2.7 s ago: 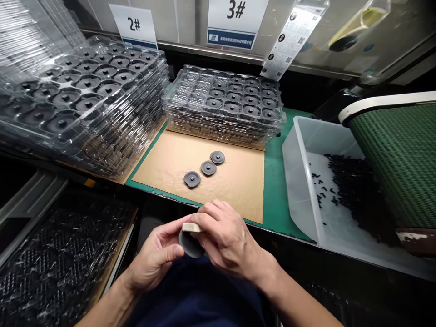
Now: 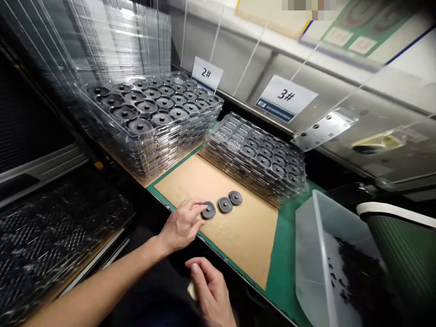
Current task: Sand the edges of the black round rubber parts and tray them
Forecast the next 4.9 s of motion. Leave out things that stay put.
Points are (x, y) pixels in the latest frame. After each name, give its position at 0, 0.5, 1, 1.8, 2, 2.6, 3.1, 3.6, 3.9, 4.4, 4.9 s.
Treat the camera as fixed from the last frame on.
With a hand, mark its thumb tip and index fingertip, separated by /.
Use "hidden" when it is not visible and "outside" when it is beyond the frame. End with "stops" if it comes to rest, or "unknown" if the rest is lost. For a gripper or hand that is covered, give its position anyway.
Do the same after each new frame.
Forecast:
cream sanding block: (192, 290) (213, 307) (211, 297) (224, 294) (227, 299) (231, 270) (228, 264) (225, 284) (222, 282) (221, 265) (223, 262)
black round rubber part: (208, 210) (212, 213) (214, 220) (207, 265) (209, 269) (203, 261) (200, 265) (198, 267) (198, 262) (200, 273) (201, 264)
left hand: (199, 220)/(207, 208) (205, 218)/(223, 206) (222, 232)/(223, 219) (214, 285)/(214, 244) (216, 292)/(215, 243) (212, 280)/(209, 237) (202, 254)/(209, 239) (205, 247)/(212, 245) (204, 245)/(209, 240) (207, 251)/(215, 248) (205, 248)/(213, 242)
right hand: (193, 262)/(184, 270) (214, 276)/(202, 283) (215, 270)/(210, 261) (224, 261)/(212, 276) (226, 262)/(213, 280) (233, 277)/(232, 258) (231, 271)/(224, 274) (226, 279)/(231, 295) (225, 277)/(228, 292) (226, 270)/(218, 271) (225, 272)/(217, 273)

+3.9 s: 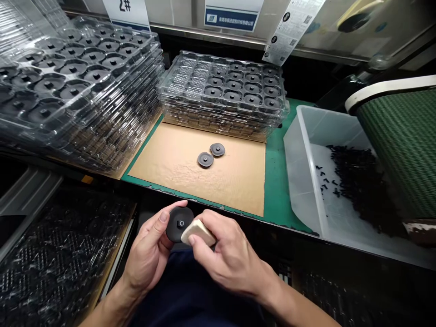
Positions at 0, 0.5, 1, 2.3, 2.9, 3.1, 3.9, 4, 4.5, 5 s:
cream sanding block: (198, 233) (193, 219) (196, 216) (196, 214) (194, 220) (195, 217) (192, 213) (191, 217) (191, 217) (212, 220)
black round rubber part: (180, 224) (182, 233) (181, 225) (182, 212) (179, 216) (182, 226) (184, 211) (181, 209) (182, 230) (188, 218)
left hand: (172, 209)/(183, 202) (175, 213)/(190, 206) (171, 212)/(185, 202) (177, 212)/(174, 193) (170, 212)/(177, 197) (174, 215)/(185, 205) (186, 225)/(180, 196) (183, 224)/(175, 195) (175, 230)/(184, 207) (182, 225)/(188, 199)
right hand: (199, 227)/(206, 238) (199, 222)/(193, 225) (198, 223)/(193, 227) (192, 211)/(194, 221) (196, 219)/(196, 228) (197, 217)/(196, 224) (190, 217)/(194, 226) (189, 218)/(193, 226) (193, 218)/(193, 224) (208, 210)/(205, 213)

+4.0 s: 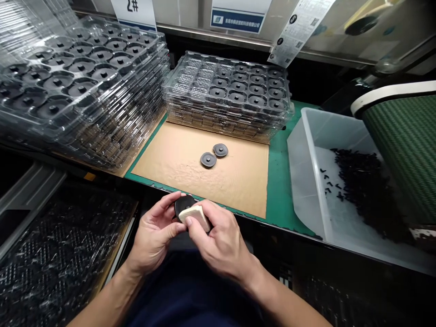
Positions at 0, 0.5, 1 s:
cream sanding block: (195, 216) (195, 216) (216, 221)
black round rubber part: (185, 208) (185, 229) (192, 218)
left hand: (187, 223)/(179, 194) (178, 228)/(187, 207) (186, 224)/(191, 198)
right hand: (193, 217)/(196, 226) (197, 217)/(197, 224) (212, 210)/(209, 213)

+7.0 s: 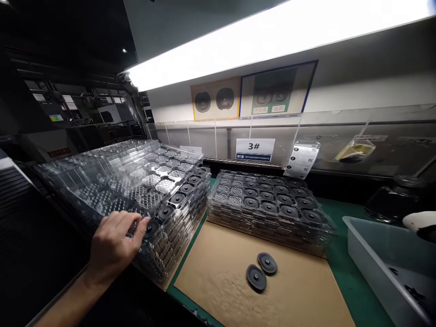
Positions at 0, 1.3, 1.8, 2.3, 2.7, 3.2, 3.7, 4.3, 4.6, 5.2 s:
black round rubber part: (256, 278) (256, 278) (259, 287) outside outside outside outside outside outside outside
clear plastic tray: (126, 180) (166, 194) stops
left hand: (146, 220)/(142, 221) (239, 282)/(240, 264) (264, 300)/(259, 268) outside outside outside outside outside outside outside

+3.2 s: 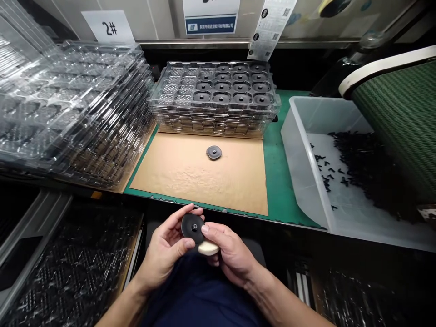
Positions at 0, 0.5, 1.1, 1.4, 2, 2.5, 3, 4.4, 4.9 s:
cream sanding block: (208, 248) (218, 221) (207, 237) (205, 237) (206, 228) (198, 223) (203, 219) (192, 239) (199, 218)
black round rubber part: (193, 228) (189, 225) (186, 231) (184, 229) (186, 224) (189, 235) (190, 229) (191, 249) (189, 212)
left hand: (193, 238)/(192, 205) (191, 241)/(186, 204) (175, 220)/(185, 205) (174, 218)/(184, 205) (176, 215)/(185, 202) (178, 219)/(190, 206) (181, 218)/(191, 205) (189, 219)/(200, 237) (190, 225)/(182, 199)
right hand: (203, 222)/(202, 237) (212, 225)/(208, 213) (207, 233)/(213, 245) (206, 229)/(210, 243) (206, 227)/(209, 239) (204, 225)/(199, 229) (204, 225)/(199, 229) (198, 235)/(188, 237) (199, 220)/(206, 232)

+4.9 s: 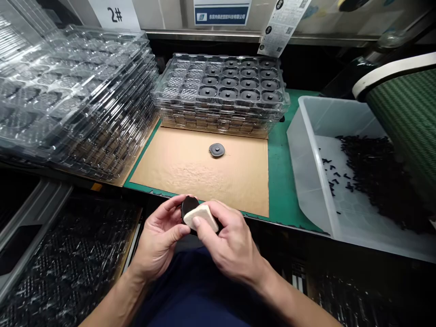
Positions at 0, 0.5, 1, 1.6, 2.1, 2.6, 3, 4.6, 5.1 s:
cream sanding block: (200, 217) (198, 221) (194, 223) (206, 215) (204, 220) (212, 248) (202, 267) hidden hidden
black round rubber part: (191, 211) (186, 233) (189, 232) (190, 220) (197, 240) (194, 223) (193, 230) (213, 48) (214, 60)
left hand: (191, 224)/(183, 196) (179, 220)/(193, 211) (184, 221)/(191, 210) (183, 229)/(180, 201) (185, 234)/(197, 216) (199, 229)/(198, 200) (206, 218)/(199, 215) (219, 38)/(213, 38) (224, 44)/(220, 42)
right hand: (200, 218)/(207, 232) (200, 222)/(196, 226) (201, 225)/(197, 231) (205, 214)/(208, 226) (209, 225)/(199, 215) (208, 225)/(205, 243) (199, 240)/(197, 261) unknown

